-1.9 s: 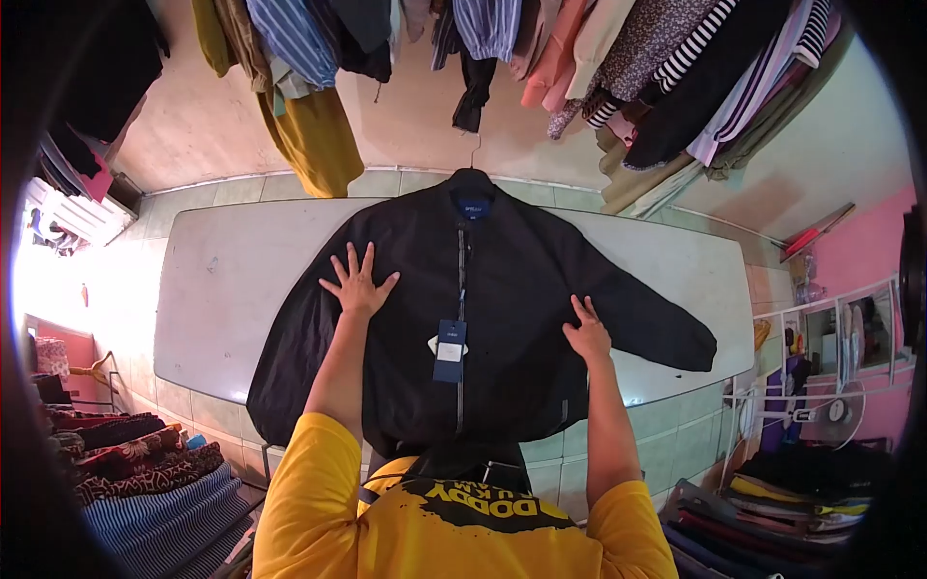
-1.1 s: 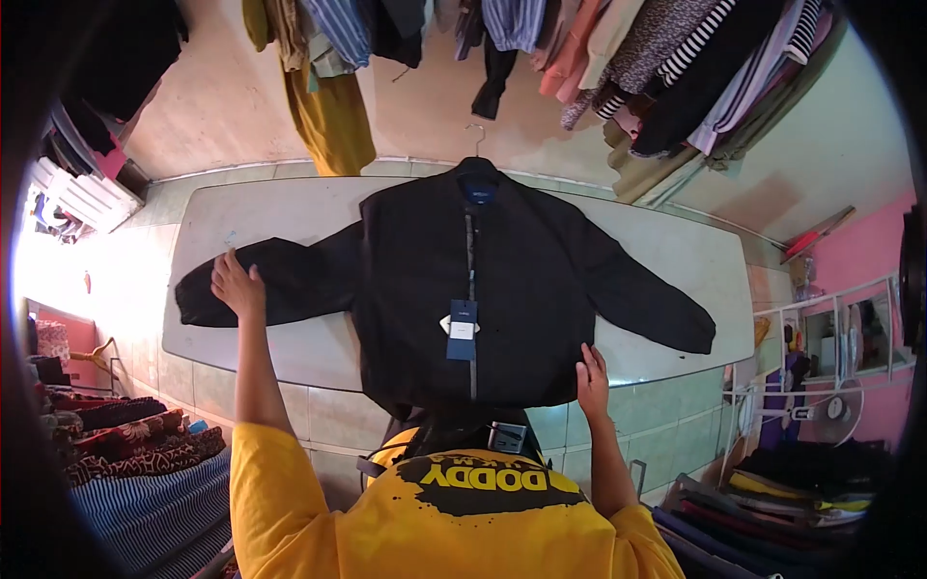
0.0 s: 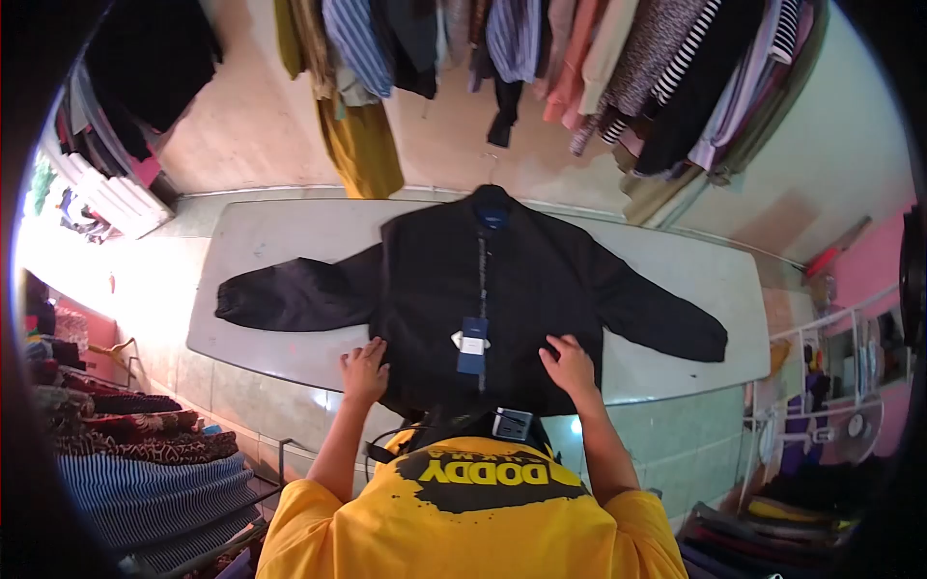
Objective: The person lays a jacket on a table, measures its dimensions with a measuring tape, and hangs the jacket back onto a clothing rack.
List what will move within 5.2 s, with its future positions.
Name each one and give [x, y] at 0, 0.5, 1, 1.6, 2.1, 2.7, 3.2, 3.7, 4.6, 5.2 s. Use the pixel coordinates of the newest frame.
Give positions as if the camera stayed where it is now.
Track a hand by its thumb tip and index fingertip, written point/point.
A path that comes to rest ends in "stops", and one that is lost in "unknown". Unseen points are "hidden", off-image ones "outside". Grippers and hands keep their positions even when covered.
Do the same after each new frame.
retractable tape measure with black strap: hidden [458, 349] [507, 343] [616, 326] [616, 328] [615, 329] [616, 329] [625, 335] [602, 437] [631, 343]
left hand: [385, 369]/[382, 343] [455, 357]/[458, 351] [367, 319]/[347, 315] [364, 319]/[341, 318] [365, 319]/[340, 318] [363, 318]/[341, 317] [364, 319]/[343, 317] [350, 309]/[352, 318] [430, 251]/[418, 237] [343, 330]/[333, 334]
right hand: [545, 350]/[551, 337] [452, 355]/[453, 337] [501, 344]/[504, 339] [605, 324]/[608, 321] [608, 326]/[609, 324] [608, 328]/[609, 323] [608, 329]/[608, 325] [608, 345]/[621, 321] [600, 427]/[597, 435] [573, 264]/[588, 248]

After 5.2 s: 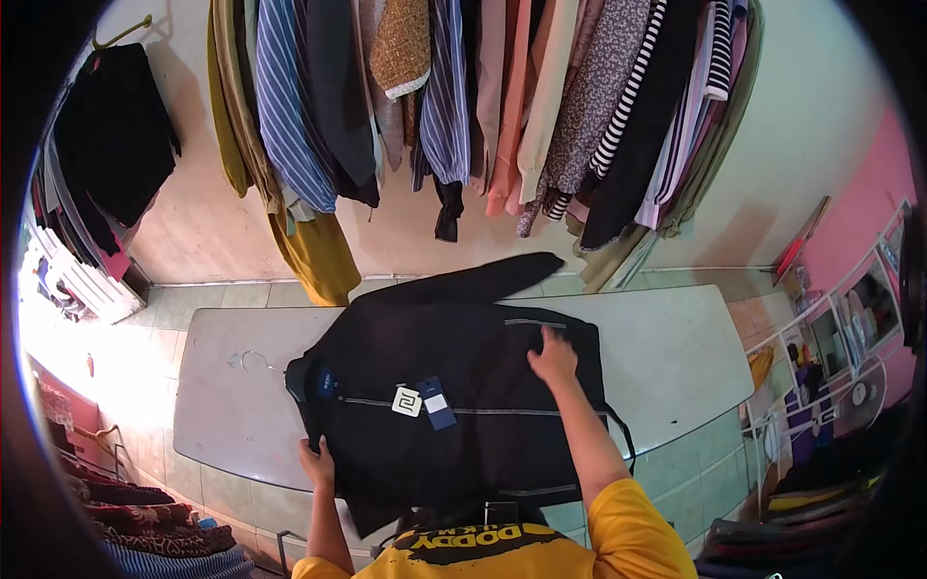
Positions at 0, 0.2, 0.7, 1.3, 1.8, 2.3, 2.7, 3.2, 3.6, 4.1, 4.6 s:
black jacket on a hanger: [449, 402] [450, 402] [442, 382] [448, 394] [445, 392] [442, 397] stops
retractable tape measure with black strap: [603, 407] [603, 407] [603, 407] [615, 445] [670, 491] [593, 472] [578, 407] [588, 381] [586, 383] [597, 402] [599, 404]
left hand: [323, 437]/[313, 441] [317, 437]/[308, 439] [309, 430]/[298, 431] [306, 431]/[291, 428] [302, 451]/[300, 434] [307, 450]/[299, 434] [543, 387]/[546, 382] [556, 325]/[552, 319] [557, 302]/[550, 294] [555, 303]/[550, 296] [572, 380]/[583, 373]
right hand: [532, 350]/[546, 331] [529, 426]/[544, 404] [524, 397]/[532, 373] [590, 453]/[600, 440] [679, 476]/[673, 469] [577, 477]/[581, 458] [567, 407]/[566, 406] [577, 390]/[581, 377] [573, 395]/[578, 380] [584, 422]/[589, 405] [579, 422]/[585, 407]

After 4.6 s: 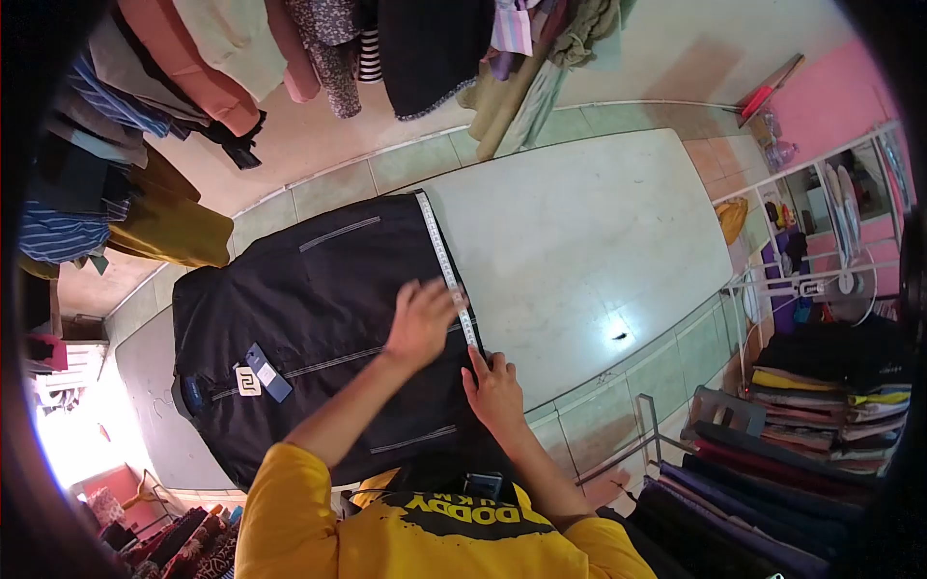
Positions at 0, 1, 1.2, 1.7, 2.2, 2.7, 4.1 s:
retractable tape measure with black strap: [479, 362] [509, 447] [507, 446] [514, 461] [298, 467] [340, 435] [386, 388]
left hand: [444, 317]/[462, 301] [447, 354]/[468, 334] [447, 354]/[466, 334] [288, 448]/[285, 435] [290, 475]/[293, 466] [217, 450]/[220, 449] [203, 430]/[196, 436]
right hand: [468, 371]/[475, 347] [501, 455]/[506, 437] [498, 454]/[506, 433] [505, 450]/[538, 431] [297, 476]/[293, 458] [332, 443]/[333, 432] [385, 387]/[391, 379]

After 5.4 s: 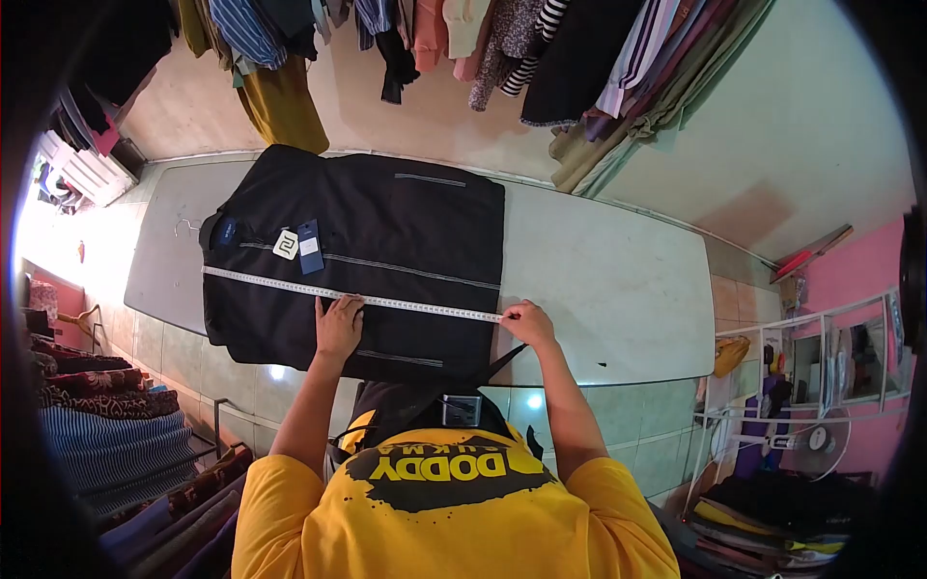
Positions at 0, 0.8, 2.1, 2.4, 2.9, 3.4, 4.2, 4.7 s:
black jacket on a hanger: [355, 266] [355, 266] [355, 266] [355, 266] [354, 259] [303, 288] [168, 335] [115, 325]
retractable tape measure with black strap: [508, 318] [510, 318] [557, 313] stops
left hand: [358, 314]/[362, 303] [354, 315]/[328, 289] [354, 319]/[337, 294] [306, 309]/[303, 295] [219, 279]/[214, 283] [158, 305]/[154, 309] [77, 372]/[76, 377] [62, 344]/[59, 345]
right hand: [502, 320]/[506, 319] [508, 330]/[517, 301] [544, 318]/[561, 306] [542, 316]/[567, 305] [432, 328]/[458, 313] [385, 395]/[390, 385] [205, 304]/[197, 282] [102, 320]/[99, 308]

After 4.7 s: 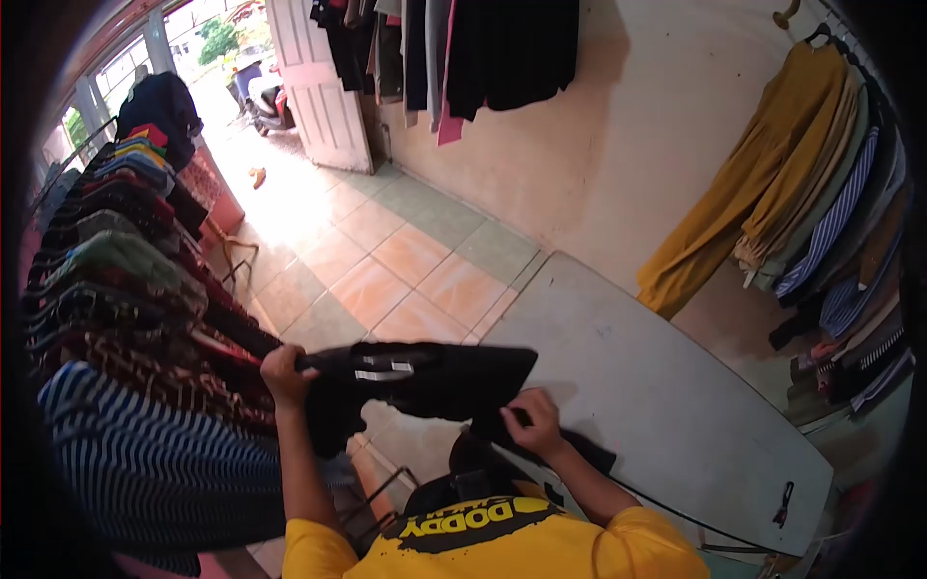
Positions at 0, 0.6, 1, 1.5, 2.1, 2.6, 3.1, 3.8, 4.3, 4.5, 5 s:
black jacket on a hanger: [417, 384] [402, 308] [403, 261] [405, 213] [406, 151] [403, 136] [388, 102] [406, 28] [450, 6] outside outside
white printed sweatshirt: hidden [409, 22] [409, 22] [409, 22] [409, 22] [435, 5] hidden hidden hidden hidden hidden
left hand: [316, 364]/[298, 354] [349, 235]/[338, 221] unknown
right hand: [499, 418]/[508, 402] [432, 300]/[434, 286] unknown

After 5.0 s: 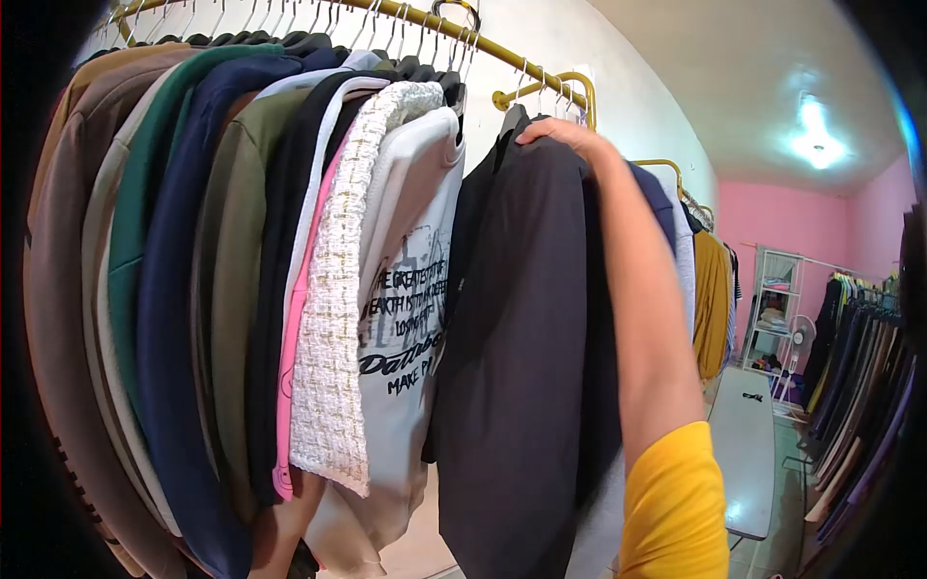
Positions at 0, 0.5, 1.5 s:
black jacket on a hanger: [521, 355] [550, 356] [576, 403]
right hand: [520, 139]/[527, 145] [596, 162]/[585, 145] [477, 132]/[480, 140]

